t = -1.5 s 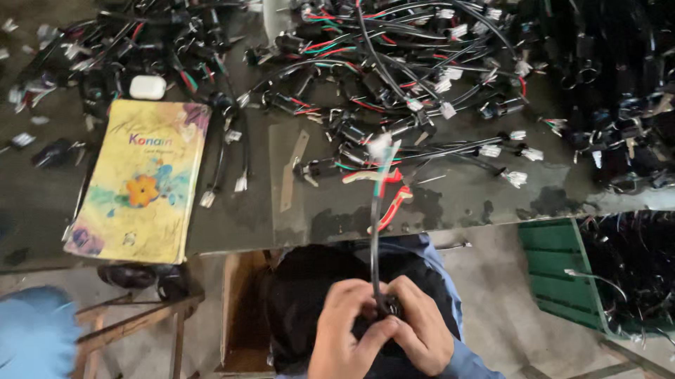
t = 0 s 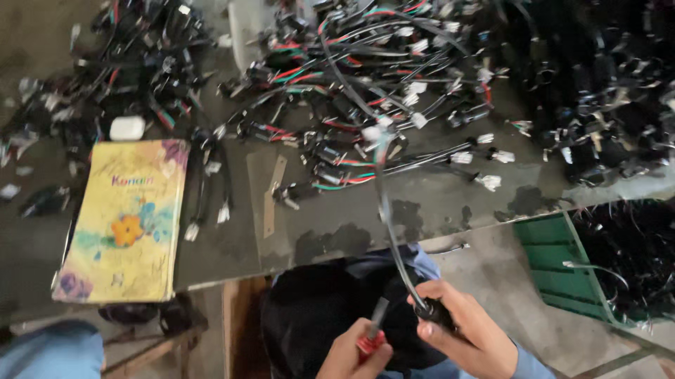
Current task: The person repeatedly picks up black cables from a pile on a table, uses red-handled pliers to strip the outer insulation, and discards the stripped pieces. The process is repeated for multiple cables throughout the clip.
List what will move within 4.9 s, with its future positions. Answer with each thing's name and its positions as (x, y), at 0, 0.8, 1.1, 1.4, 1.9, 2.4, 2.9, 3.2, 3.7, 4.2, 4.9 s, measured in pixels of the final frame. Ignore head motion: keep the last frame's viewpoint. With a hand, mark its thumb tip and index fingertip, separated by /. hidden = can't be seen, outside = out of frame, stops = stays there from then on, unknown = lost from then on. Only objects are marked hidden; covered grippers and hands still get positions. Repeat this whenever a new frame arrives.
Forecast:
red-handled pliers: (371, 333) (375, 315) (376, 316) (381, 310) (380, 318) (354, 285) (363, 207) stops
black cable with key switch: (397, 253) (352, 250) (350, 253) (353, 253) (337, 305) hidden hidden hidden hidden hidden hidden
black cable with key switch: (399, 161) (399, 161) (399, 161) (399, 161) (399, 161) (399, 161) (414, 161) (419, 246) (417, 294) (381, 300) (332, 321)
left hand: (385, 340)/(377, 322) (375, 319)/(366, 311) (381, 322)/(370, 314) (391, 313)/(378, 305) (386, 316)/(382, 295) (362, 291)/(353, 277) (360, 174)/(371, 153) (392, 286)/(378, 233) (387, 330)/(391, 326) (374, 317)/(379, 331) (340, 340)/(363, 339)
right hand: (423, 326)/(417, 295) (393, 303)/(391, 280) (399, 302)/(392, 274) (396, 302)/(401, 278) (402, 344)/(399, 316) (534, 238)/(573, 230) (385, 332)/(391, 310) (408, 321)/(392, 292) (418, 275)/(407, 259) (410, 289)/(397, 276) (383, 308)/(371, 318)

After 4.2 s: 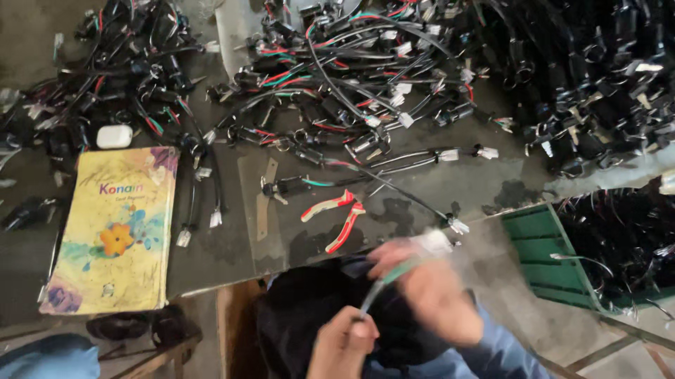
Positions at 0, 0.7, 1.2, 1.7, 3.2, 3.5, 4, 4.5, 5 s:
red-handled pliers: (346, 208) (346, 208) (346, 208) (346, 208) (346, 208) (350, 214) (371, 301) (365, 299) (277, 239)
black cable with key switch: (369, 300) (323, 326) (287, 297) (307, 284) (363, 260) (400, 229) (365, 251) (376, 238) (390, 150)
left hand: (364, 318)/(370, 332) (331, 344)/(354, 341) (285, 307)/(311, 307) (348, 318)/(336, 296) (383, 303)/(372, 274) (358, 227)/(335, 198) (379, 311)/(374, 296) (374, 301)/(368, 292) (281, 231)/(270, 232)
right hand: (397, 287)/(384, 276) (372, 308)/(361, 319) (359, 338)/(357, 313) (363, 332)/(360, 304) (411, 321)/(403, 297) (408, 287)/(412, 264) (402, 312)/(394, 279) (395, 300)/(397, 268) (392, 214)/(406, 195)

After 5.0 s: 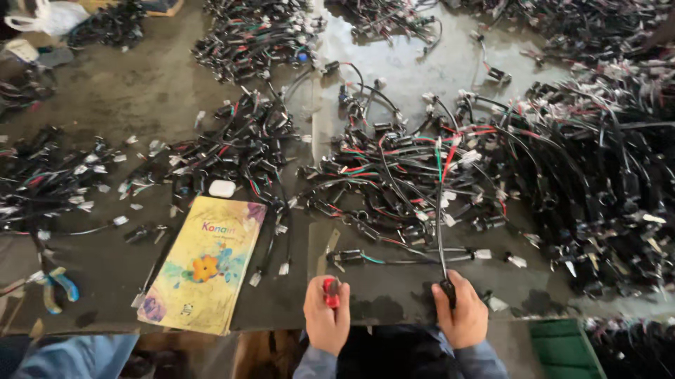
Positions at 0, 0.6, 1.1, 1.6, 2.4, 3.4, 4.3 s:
red-handled pliers: (332, 293) (346, 289) (349, 292) (351, 288) (356, 298) (400, 349) (414, 339)
black cable with key switch: (440, 237) (438, 239) (441, 231) (430, 226) (445, 274) (399, 284) (384, 314)
left hand: (345, 285)/(336, 283) (354, 287)/(343, 277) (361, 283)/(348, 278) (358, 279)/(355, 273) (364, 296)/(355, 284) (400, 356)/(393, 342) (418, 346)/(419, 320)
right hand: (436, 290)/(450, 276) (432, 282)/(445, 272) (433, 274)/(447, 265) (423, 260)/(440, 253) (430, 333)/(446, 317) (424, 335)/(419, 319) (435, 367)/(431, 352)

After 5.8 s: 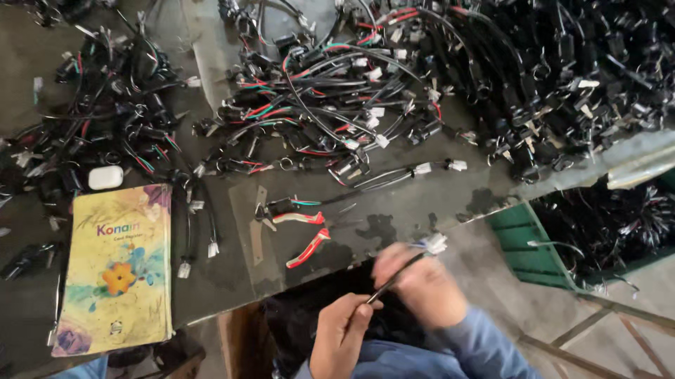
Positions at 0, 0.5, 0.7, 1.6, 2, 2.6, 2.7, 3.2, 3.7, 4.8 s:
red-handled pliers: (313, 231) (313, 231) (313, 231) (313, 231) (313, 231) (313, 231) (313, 231) (326, 283) (373, 313) (370, 311)
black cable with key switch: (385, 286) (345, 278) (288, 290) (310, 277) (311, 290) (302, 304) (314, 315) (358, 237) (336, 277) (343, 260)
left hand: (371, 307)/(375, 303) (346, 298)/(359, 307) (291, 302)/(313, 306) (350, 309)/(343, 287) (362, 313)/(352, 287) (371, 331)/(370, 321) (381, 334)/(374, 317) (334, 295)/(325, 283) (381, 322)/(377, 305) (381, 317)/(371, 307)
right hand: (407, 279)/(393, 280) (391, 299)/(378, 278) (346, 329)/(346, 311) (366, 321)/(350, 304) (365, 315)/(363, 289) (377, 330)/(373, 327) (389, 324)/(379, 311) (387, 300)/(385, 280) (386, 320)/(371, 296) (379, 304)/(383, 285)

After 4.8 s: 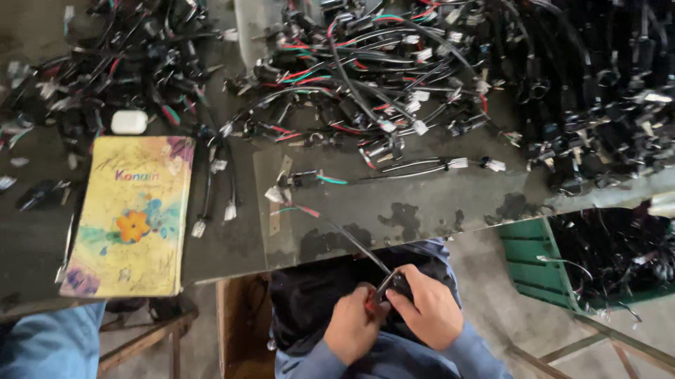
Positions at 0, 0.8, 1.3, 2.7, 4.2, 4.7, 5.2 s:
red-handled pliers: (374, 298) (347, 300) (359, 217) stops
black cable with key switch: (356, 244) (408, 200) hidden hidden hidden hidden hidden
black cable with key switch: (373, 178) (373, 178) (375, 179) (306, 272) (320, 267) (321, 264) (333, 271)
left hand: (386, 306)/(377, 294) (358, 310)/(350, 294) (361, 194)/(363, 175) (311, 290)/(333, 296) (357, 287)/(350, 269) (361, 286)/(357, 277) (370, 294)/(363, 278)
right hand: (388, 293)/(395, 275) (443, 259)/(451, 241) (374, 326)/(373, 315) (356, 327)/(354, 306) (367, 303)/(363, 288) (383, 294)/(368, 291) (377, 311)/(372, 286)

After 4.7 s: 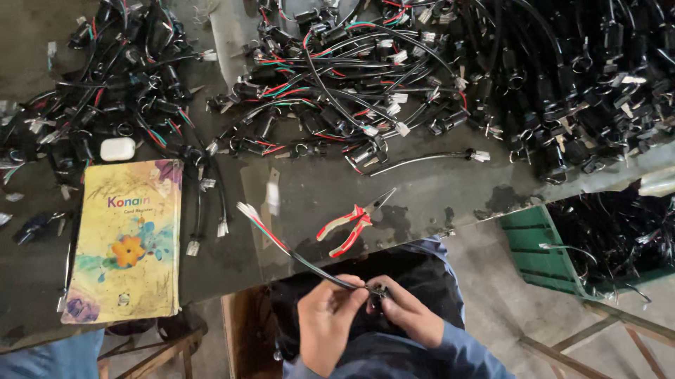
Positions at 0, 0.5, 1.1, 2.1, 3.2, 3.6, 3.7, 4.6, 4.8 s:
red-handled pliers: (356, 220) (356, 220) (356, 220) (357, 292) (375, 306) (381, 301) (380, 303) (340, 262) (326, 220)
black cable with key switch: (322, 273) (333, 279) (328, 281) (390, 231) (355, 252) (354, 246) (353, 245) (471, 92) hidden
left hand: (362, 292)/(358, 283) (372, 300)/(364, 284) (378, 306)/(381, 297) (366, 307)/(361, 296) (378, 318)/(367, 307) (388, 312)/(379, 301) (392, 311)/(383, 302) (353, 279)/(340, 263) (350, 242)/(320, 213)
right hand: (386, 299)/(371, 296) (380, 316)/(375, 292) (381, 316)/(386, 299) (404, 298)/(401, 275) (393, 295)/(387, 271) (392, 297)/(398, 273) (391, 301)/(396, 279) (512, 197)/(543, 184) (462, 162)/(480, 139)

